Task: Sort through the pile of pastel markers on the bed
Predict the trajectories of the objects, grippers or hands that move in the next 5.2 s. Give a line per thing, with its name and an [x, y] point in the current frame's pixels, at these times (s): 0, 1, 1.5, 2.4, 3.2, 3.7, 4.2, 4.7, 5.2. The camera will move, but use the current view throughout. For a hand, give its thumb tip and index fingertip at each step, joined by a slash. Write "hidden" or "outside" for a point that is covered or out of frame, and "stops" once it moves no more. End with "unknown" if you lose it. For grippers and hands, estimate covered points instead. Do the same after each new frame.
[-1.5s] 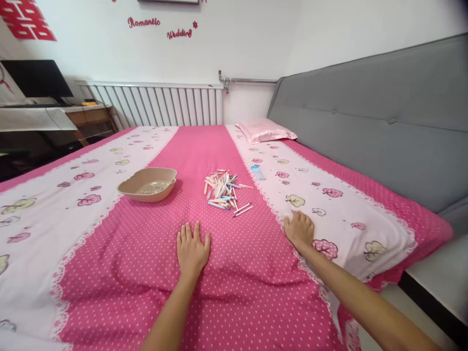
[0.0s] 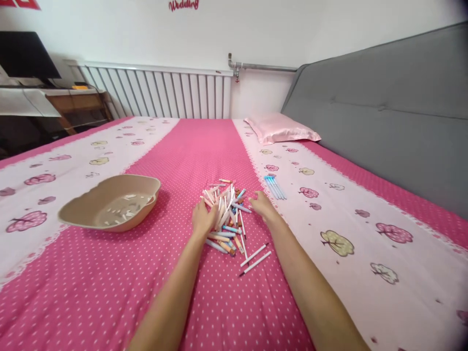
light blue pen barrel: [226, 234] [226, 234] [226, 234] [224, 234] [217, 206] [212, 205] stops
left hand: [217, 203]/[207, 199] [206, 210]/[205, 208] [210, 217]/[208, 221] [210, 217]/[208, 222] [222, 207]/[224, 205] [215, 207]/[215, 207] stops
right hand: [249, 198]/[253, 191] [248, 197]/[244, 193] [234, 218]/[233, 217] [238, 232]/[234, 233] [221, 200]/[222, 204] [252, 189]/[249, 183] [243, 198]/[236, 190] [250, 199]/[245, 196] [233, 206]/[227, 203]

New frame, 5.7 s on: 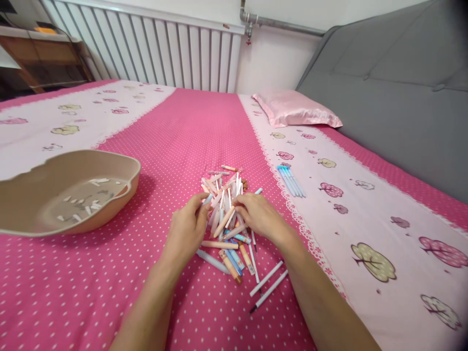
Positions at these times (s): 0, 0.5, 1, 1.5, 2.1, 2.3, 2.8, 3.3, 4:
light blue pen barrel: [206, 202] [208, 203] [220, 208] [223, 210] [224, 210] [223, 210] [222, 208] [223, 209] [203, 200]
white pen refill: hidden [241, 218] [250, 187] [255, 180] [245, 184] [244, 184] [243, 183] [240, 187] [207, 191]
left hand: [210, 205]/[209, 197] [211, 206]/[212, 199] [224, 213]/[225, 203] [226, 216]/[227, 207] [226, 216]/[227, 207] [226, 215]/[227, 205] [227, 213]/[225, 202] [228, 214]/[227, 203] [208, 202]/[210, 199]
right hand: [239, 207]/[234, 209] [236, 205]/[238, 207] [257, 174]/[264, 163] [265, 170]/[273, 157] [249, 178]/[256, 162] [249, 178]/[255, 163] [249, 176]/[256, 161] [247, 178]/[252, 162] [262, 186]/[258, 180]

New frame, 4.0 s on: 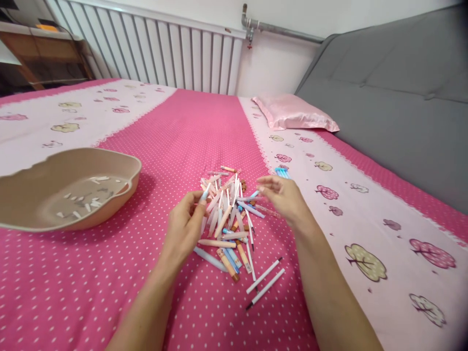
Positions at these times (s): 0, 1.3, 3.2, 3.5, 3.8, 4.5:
light blue pen barrel: [203, 199] [200, 212] [218, 211] [216, 212] [216, 212] [212, 213]
white pen refill: [207, 190] [204, 205] [225, 202] [224, 203] [223, 203] [219, 198]
blue pen cap: [235, 235] [235, 235] hidden [251, 233] [250, 230] [251, 203]
left hand: [208, 201]/[210, 198] [212, 224]/[201, 221] [225, 209]/[225, 220] [225, 210]/[226, 217] [224, 210]/[225, 217] [234, 216]/[228, 209]
right hand: [260, 187]/[257, 181] [240, 234]/[238, 228] unknown

